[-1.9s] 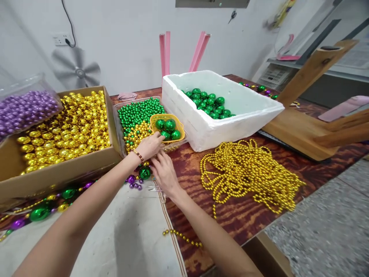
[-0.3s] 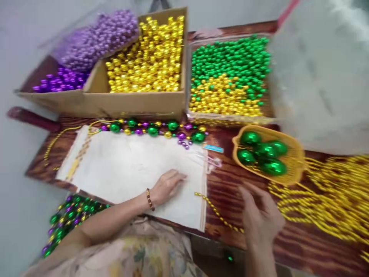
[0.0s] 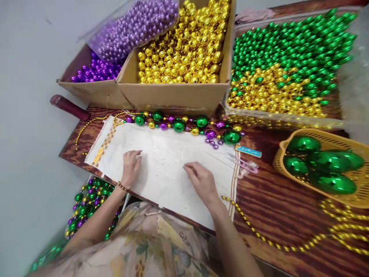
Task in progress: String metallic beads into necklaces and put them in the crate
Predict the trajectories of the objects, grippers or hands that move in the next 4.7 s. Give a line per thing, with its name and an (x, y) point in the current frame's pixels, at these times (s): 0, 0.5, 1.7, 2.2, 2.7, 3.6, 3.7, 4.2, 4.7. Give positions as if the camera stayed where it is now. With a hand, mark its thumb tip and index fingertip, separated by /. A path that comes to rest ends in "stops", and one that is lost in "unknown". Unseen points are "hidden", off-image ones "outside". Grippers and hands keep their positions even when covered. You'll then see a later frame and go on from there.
long beading needle: hidden hidden hidden hidden (230, 166) (190, 186) (190, 186) (188, 186) (185, 185)
left hand: (141, 158)/(144, 153) (174, 152)/(176, 151) (223, 162)/(225, 164) (223, 161)/(223, 162) (222, 168)/(225, 166) (185, 192)/(193, 185) (185, 192)/(194, 185) (185, 190)/(194, 186) (183, 189)/(191, 186)
right hand: (187, 167)/(184, 168) (191, 158)/(190, 160) (229, 202)/(229, 201) (228, 204)/(226, 202) (227, 204)/(224, 205) (194, 191)/(190, 194) (194, 191)/(190, 194) (192, 191)/(188, 194) (190, 188)/(187, 191)

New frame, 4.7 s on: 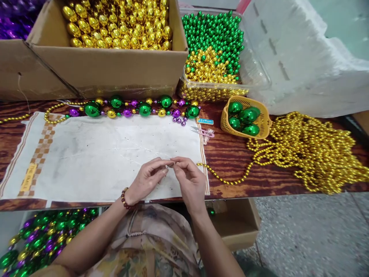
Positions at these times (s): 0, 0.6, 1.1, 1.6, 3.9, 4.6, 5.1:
long beading needle: (170, 165) (170, 165) (172, 167) (173, 171) hidden (202, 151) (206, 137)
left hand: (168, 170)/(175, 164) (168, 170)/(179, 164) (164, 169)/(179, 166) (164, 172)/(175, 172) (178, 196)/(187, 195) (169, 141)/(174, 133) (215, 56)/(214, 62)
right hand: (175, 165)/(174, 170) (177, 164)/(174, 165) (180, 164)/(174, 165) (176, 167)/(175, 171) (286, 199)/(279, 204) (207, 159)/(203, 158) (203, 151)/(196, 149)

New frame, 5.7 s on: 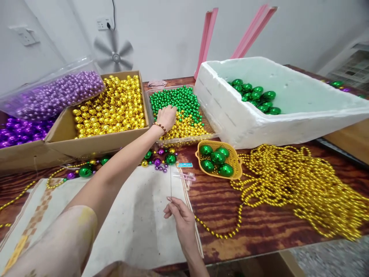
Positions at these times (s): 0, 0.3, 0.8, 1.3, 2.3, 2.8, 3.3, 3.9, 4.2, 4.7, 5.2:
long beading needle: (171, 185) (174, 183) (163, 182) (165, 184) hidden hidden hidden (130, 185) (134, 184) (133, 191) (131, 190)
small green bead: hidden (166, 143) (152, 155) (159, 171) hidden hidden hidden (135, 198) (139, 199) (139, 207) (137, 207)
medium purple bead: hidden hidden hidden hidden hidden hidden (34, 134) (111, 176) (113, 176) (112, 173) (109, 169)
left hand: (173, 116)/(176, 115) (166, 142)/(169, 140) (152, 152)/(151, 152) (159, 165)/(162, 162) (35, 136)/(40, 131) (50, 135)/(49, 135) (22, 125)/(37, 127) (115, 179)/(116, 166) (119, 182)/(115, 169) (114, 175)/(112, 165) (105, 168)/(110, 162)

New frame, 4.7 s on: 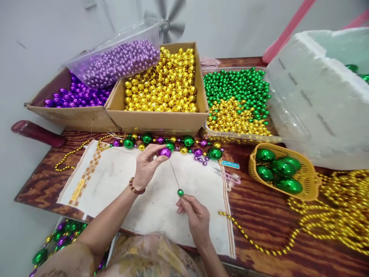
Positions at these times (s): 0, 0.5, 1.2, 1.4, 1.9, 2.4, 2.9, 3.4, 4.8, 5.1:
long beading needle: (175, 175) (172, 174) (176, 176) (175, 173) (177, 162) (183, 166) (208, 177) (213, 171) (184, 172) (196, 174)
small green bead: (180, 192) (177, 191) (178, 186) (177, 184) (178, 178) (185, 186) (210, 196) (218, 194) (188, 184) (176, 188)
medium purple bead: (165, 153) (163, 149) (170, 160) (168, 157) (175, 165) (184, 178) (210, 188) (217, 184) (186, 172) (183, 180)
small gold bead: hidden hidden hidden hidden hidden hidden hidden (239, 125) (184, 163) hidden
left hand: (167, 156)/(167, 146) (163, 147)/(164, 142) (171, 162)/(170, 151) (169, 159)/(169, 151) (178, 164)/(179, 158) (181, 170)/(183, 164) (228, 122)/(233, 126) (235, 127)/(237, 126) (183, 159)/(186, 155) (195, 170)/(196, 176)
right hand: (183, 199)/(179, 199) (180, 198)/(175, 197) (180, 192)/(176, 192) (180, 190)/(176, 189) (180, 182)/(179, 184) (186, 189)/(185, 191) (206, 199)/(202, 202) (215, 198)/(209, 202) (189, 189)/(187, 194) (197, 178)/(194, 175)

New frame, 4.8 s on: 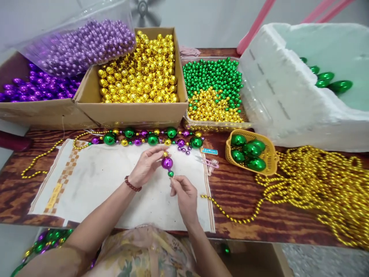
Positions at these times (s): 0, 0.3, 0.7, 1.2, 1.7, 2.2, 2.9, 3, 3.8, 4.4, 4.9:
long beading needle: (168, 163) (178, 164) (205, 158) (218, 168) (231, 178) (245, 189) (256, 178) (247, 170) (214, 143) (174, 168) (167, 168)
short gold bead strand with thread: (31, 164) (31, 164) (31, 164) (31, 164) (47, 161) (49, 159) stops
small green bead: (171, 174) (158, 180) hidden hidden hidden (88, 171) stops
medium purple bead: (167, 163) (166, 171) (167, 184) (125, 175) (97, 169) (94, 175) stops
small gold bead: (165, 155) hidden hidden hidden hidden (105, 175) stops
large green bead: hidden hidden hidden hidden hidden (248, 152) (240, 157) (221, 161) (185, 173) (163, 149) (157, 141)
left hand: (165, 151)/(168, 146) (177, 160)/(179, 165) (180, 178)/(179, 185) (122, 172)/(121, 175) (104, 175)/(109, 171) (255, 162)/(251, 154) (241, 152)/(240, 148) (222, 159)/(223, 150) (187, 183)/(186, 160) (161, 155)/(160, 139) (152, 141)/(153, 128)
right hand: (172, 179)/(171, 183) (180, 167)/(177, 165) (192, 166)/(192, 168) unknown

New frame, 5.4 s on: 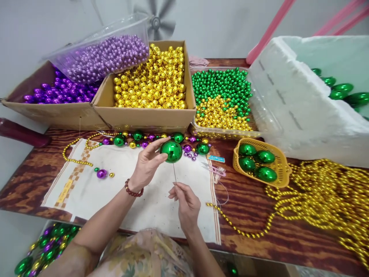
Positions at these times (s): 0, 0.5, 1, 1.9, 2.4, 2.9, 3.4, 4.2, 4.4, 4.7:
long beading needle: (174, 171) (175, 178) (175, 178) (171, 147) (198, 169) (203, 174) (206, 176) (184, 173) (182, 172) (178, 171)
large green bead: (171, 152) (176, 164) (173, 161) (173, 161) (196, 184) (202, 188) (205, 190) (188, 185) (186, 185) (183, 183)
left hand: (167, 154)/(168, 139) (172, 172)/(174, 150) (168, 170)/(169, 147) (172, 165)/(172, 149) (174, 164)/(177, 160) (214, 122)/(217, 125) (195, 160)/(193, 162) (176, 149)/(176, 149) (175, 149)/(174, 148) (173, 150)/(171, 147)
right hand: (177, 187)/(172, 184) (175, 187)/(169, 185) (177, 187)/(171, 187) (174, 178)/(171, 177) (191, 192)/(189, 196) (203, 198)/(197, 203) (205, 200)/(201, 205) (195, 199)/(192, 206) (193, 197)/(190, 205) (189, 196)/(186, 202)

